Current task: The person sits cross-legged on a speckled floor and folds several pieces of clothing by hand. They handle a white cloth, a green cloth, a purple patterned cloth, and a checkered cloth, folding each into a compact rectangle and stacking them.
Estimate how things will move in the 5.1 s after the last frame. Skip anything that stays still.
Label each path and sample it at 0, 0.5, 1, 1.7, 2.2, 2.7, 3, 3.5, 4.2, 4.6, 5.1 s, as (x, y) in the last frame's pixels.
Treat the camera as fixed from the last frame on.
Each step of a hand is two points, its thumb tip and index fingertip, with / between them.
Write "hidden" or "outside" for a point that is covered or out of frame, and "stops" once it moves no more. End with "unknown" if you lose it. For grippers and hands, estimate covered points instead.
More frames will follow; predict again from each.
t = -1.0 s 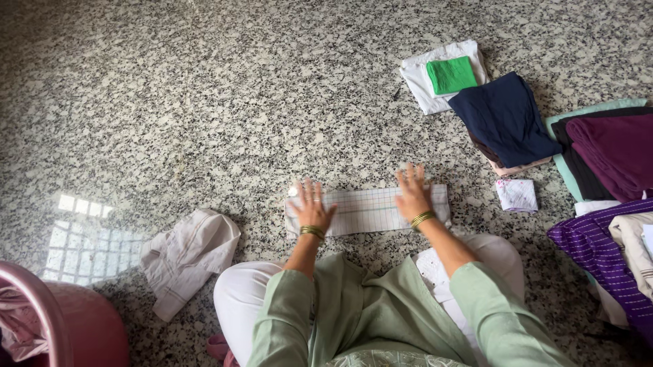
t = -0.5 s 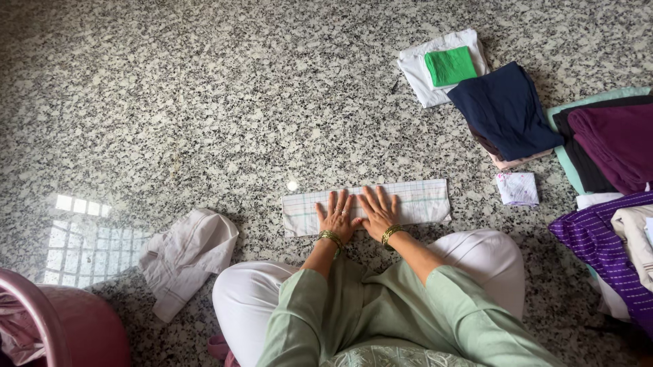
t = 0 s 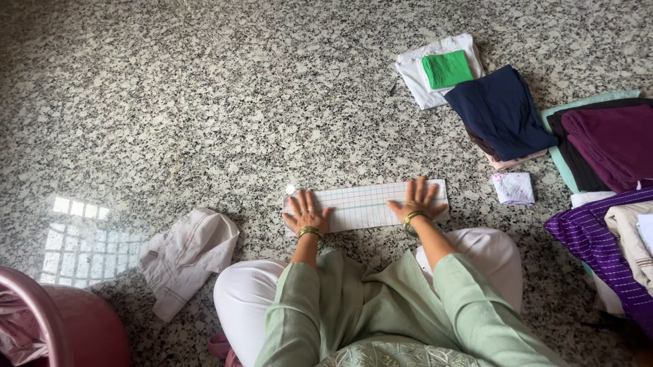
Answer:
white checkered cloth: (365, 206) (364, 211) (361, 210) (336, 211) (336, 212) (352, 210) (353, 207) (341, 205) (334, 210) (339, 211) (330, 217)
left hand: (329, 207)/(308, 190) (330, 203)/(308, 187) (372, 235)/(368, 207) (348, 202)/(346, 204) (333, 195)/(336, 186) (337, 198)/(340, 190) (330, 195)/(326, 196) (320, 196)/(315, 203) (309, 208)/(307, 209) (310, 202)/(309, 208) (295, 217)/(289, 220)
right hand: (387, 202)/(414, 179) (408, 191)/(431, 175) (420, 195)/(440, 183) (353, 210)/(349, 187) (338, 247)/(341, 236) (359, 223)/(363, 212) (341, 244)/(349, 237) (341, 221)/(342, 196) (341, 235)/(342, 209) (343, 238)/(344, 209) (346, 239)/(344, 205)

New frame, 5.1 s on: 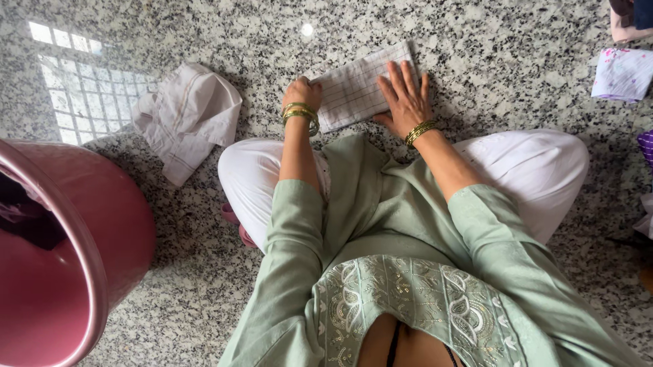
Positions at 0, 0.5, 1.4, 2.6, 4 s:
white checkered cloth: (359, 89) (384, 66) (386, 79) (421, 64) (393, 62)
left hand: (316, 85)/(308, 88) (366, 70)/(352, 32) (368, 79)/(348, 53) (407, 101)/(402, 68) (399, 101)/(401, 73)
right hand: (376, 119)/(380, 76) (387, 106)/(411, 64) (407, 80)/(432, 47) (466, 53)/(474, 42) (391, 74)/(401, 42)

